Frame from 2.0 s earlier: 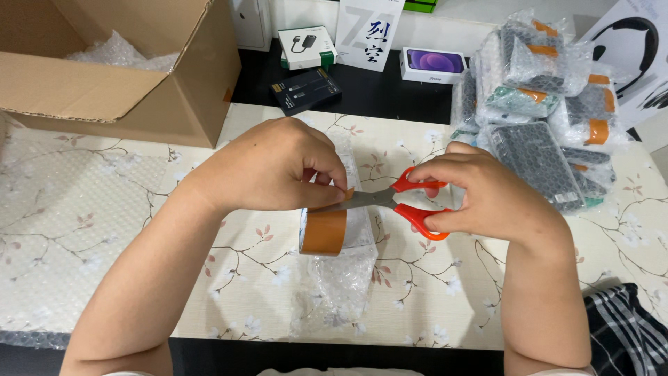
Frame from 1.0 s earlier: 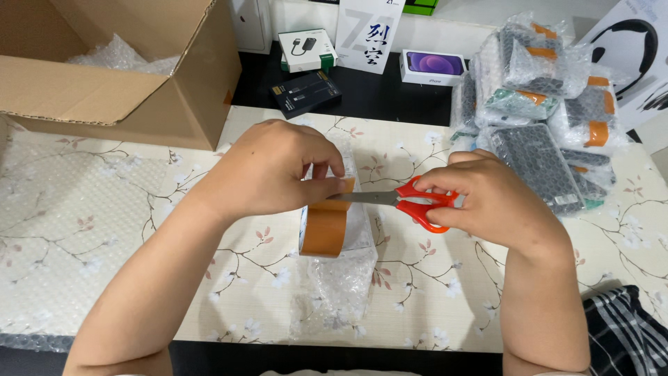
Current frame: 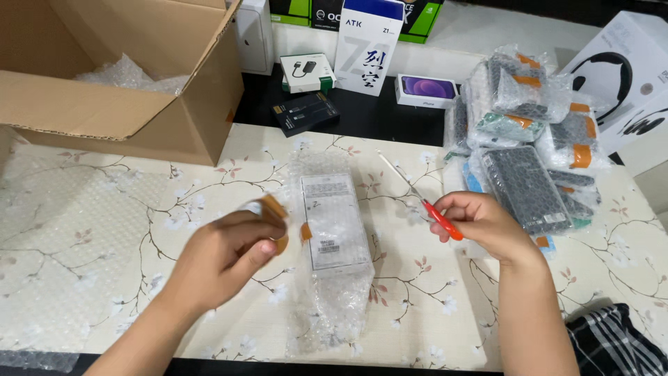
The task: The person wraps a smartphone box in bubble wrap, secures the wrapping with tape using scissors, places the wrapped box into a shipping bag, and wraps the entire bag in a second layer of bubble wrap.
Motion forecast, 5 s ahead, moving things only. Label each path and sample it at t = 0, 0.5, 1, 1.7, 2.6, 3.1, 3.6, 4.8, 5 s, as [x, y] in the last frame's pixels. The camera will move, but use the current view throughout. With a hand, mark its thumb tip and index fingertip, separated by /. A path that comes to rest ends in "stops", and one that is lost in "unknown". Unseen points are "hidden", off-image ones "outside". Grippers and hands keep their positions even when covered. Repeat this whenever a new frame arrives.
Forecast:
red-handled scissors: [426, 205] [407, 214] stops
brown tape roll: [263, 221] [205, 212] stops
bubble-wrapped white smartphone box: [334, 226] [334, 226] [334, 226] [335, 225] [336, 222] [336, 227] [348, 224] [342, 245] [340, 246]
cut piece of brown tape: [278, 242] [287, 270] [295, 295] [315, 318] [307, 352] [326, 316] [348, 275] [355, 319] [347, 304]
left hand: [272, 240]/[259, 254] [259, 227]/[228, 240] [291, 294]/[290, 272] [312, 313]/[326, 296] [303, 345]/[333, 328] [324, 314]/[317, 286] [344, 265]/[367, 230] [353, 321]/[357, 240] [344, 302]/[354, 236]
right hand: [431, 229]/[429, 220] [402, 241]/[418, 230] [409, 235]/[417, 229] [375, 271]/[351, 248] [352, 280]/[359, 280] [367, 255]/[370, 234] [362, 211]/[361, 186] [361, 233]/[361, 223] [360, 232]/[366, 224]

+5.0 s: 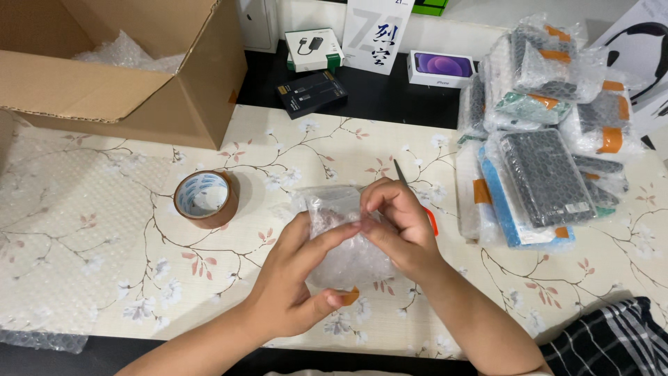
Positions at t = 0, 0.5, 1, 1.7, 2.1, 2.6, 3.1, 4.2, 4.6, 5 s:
bubble-wrapped white smartphone box: [342, 236] [347, 237] [340, 230] [330, 212] [309, 222] [311, 289] [336, 297] [364, 296] stops
cut piece of brown tape: [349, 298] [357, 308] [359, 276] [375, 186] [349, 202] [364, 208] [351, 215] [376, 244] [376, 271] [375, 221]
left hand: [345, 297]/[358, 225] [354, 309]/[347, 221] [359, 282]/[347, 220] [359, 254]/[317, 178] [285, 269]/[276, 213] [242, 258]/[281, 218] [303, 238]/[339, 221] [340, 252]/[340, 231] [339, 252]/[349, 229] [338, 252]/[350, 237]
right hand: [364, 220]/[371, 213] [363, 227]/[365, 222] [372, 285]/[361, 261] [388, 178]/[380, 178] [362, 192]/[351, 188] [372, 194]/[359, 198] [357, 199]/[338, 201] [383, 232]/[358, 227] [379, 255]/[351, 236] [384, 214]/[372, 210]

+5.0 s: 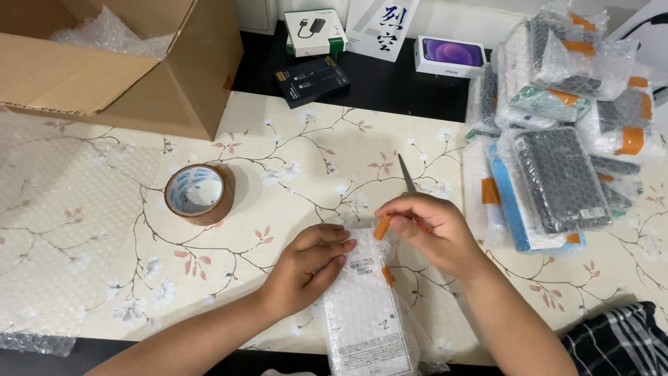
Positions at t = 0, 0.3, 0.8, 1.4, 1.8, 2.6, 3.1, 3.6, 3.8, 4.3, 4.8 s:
cut piece of brown tape: [382, 227] [370, 228] [367, 238] [355, 242] [354, 249] [350, 247] [352, 254] [346, 264] [348, 267] stops
left hand: [341, 258]/[354, 242] [339, 259]/[353, 247] [341, 260]/[354, 252] [344, 261]/[352, 248] [345, 264]/[345, 259] [345, 265]/[344, 260] [344, 264]/[343, 260] [342, 263]/[347, 242] [340, 265]/[348, 250] stops
right hand: [392, 220]/[378, 214] [375, 233]/[378, 196] [379, 244]/[375, 230] [365, 252]/[359, 240] [359, 267]/[353, 258] [355, 263]/[348, 258] [354, 264]/[346, 263] [353, 271]/[345, 266] [352, 273]/[349, 267] [359, 281]/[349, 272] [367, 294]/[348, 274]

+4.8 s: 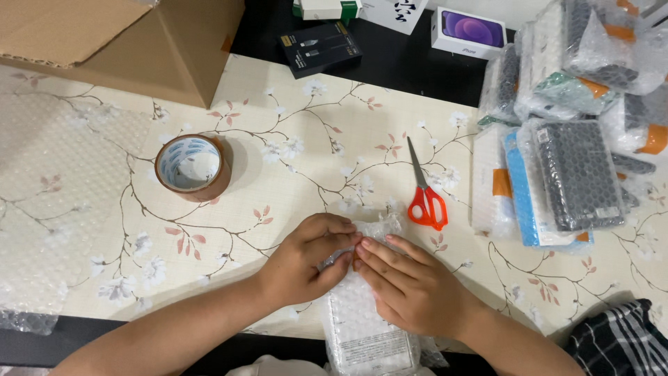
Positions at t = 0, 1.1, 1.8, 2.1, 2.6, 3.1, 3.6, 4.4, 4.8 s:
bubble-wrapped white smartphone box: [365, 309] [370, 307] [375, 284] [383, 235] [389, 238] [391, 249] [390, 239] [380, 240] [388, 197]
cut piece of brown tape: [355, 259] [359, 255] [365, 224] hidden hidden hidden hidden hidden hidden
left hand: [348, 254]/[359, 238] [348, 254]/[360, 232] [344, 306]/[377, 280] [332, 282]/[340, 209] [350, 303]/[359, 235] [376, 256]/[364, 223] [369, 229]/[376, 186] [388, 166]/[390, 116] [374, 213]/[365, 104]
right hand: [374, 286]/[355, 264] [381, 274]/[361, 258] [404, 240]/[381, 208] [410, 234]/[419, 183] [419, 271]/[459, 231] [417, 266]/[428, 226] [418, 234]/[409, 222] [401, 206]/[397, 172] [453, 148]/[448, 140]

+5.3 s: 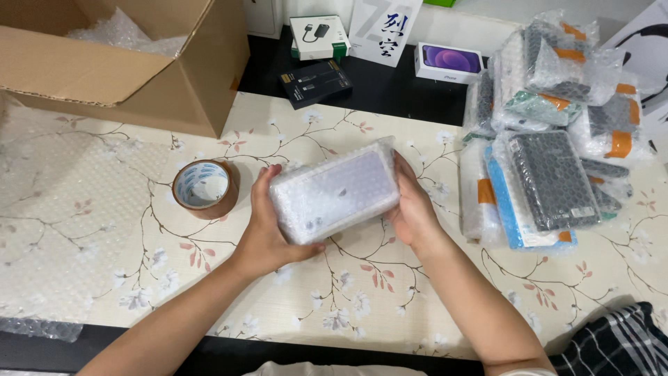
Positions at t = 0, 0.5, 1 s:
left hand: [324, 252]/[274, 166] [310, 263]/[279, 164] [315, 276]/[298, 176]

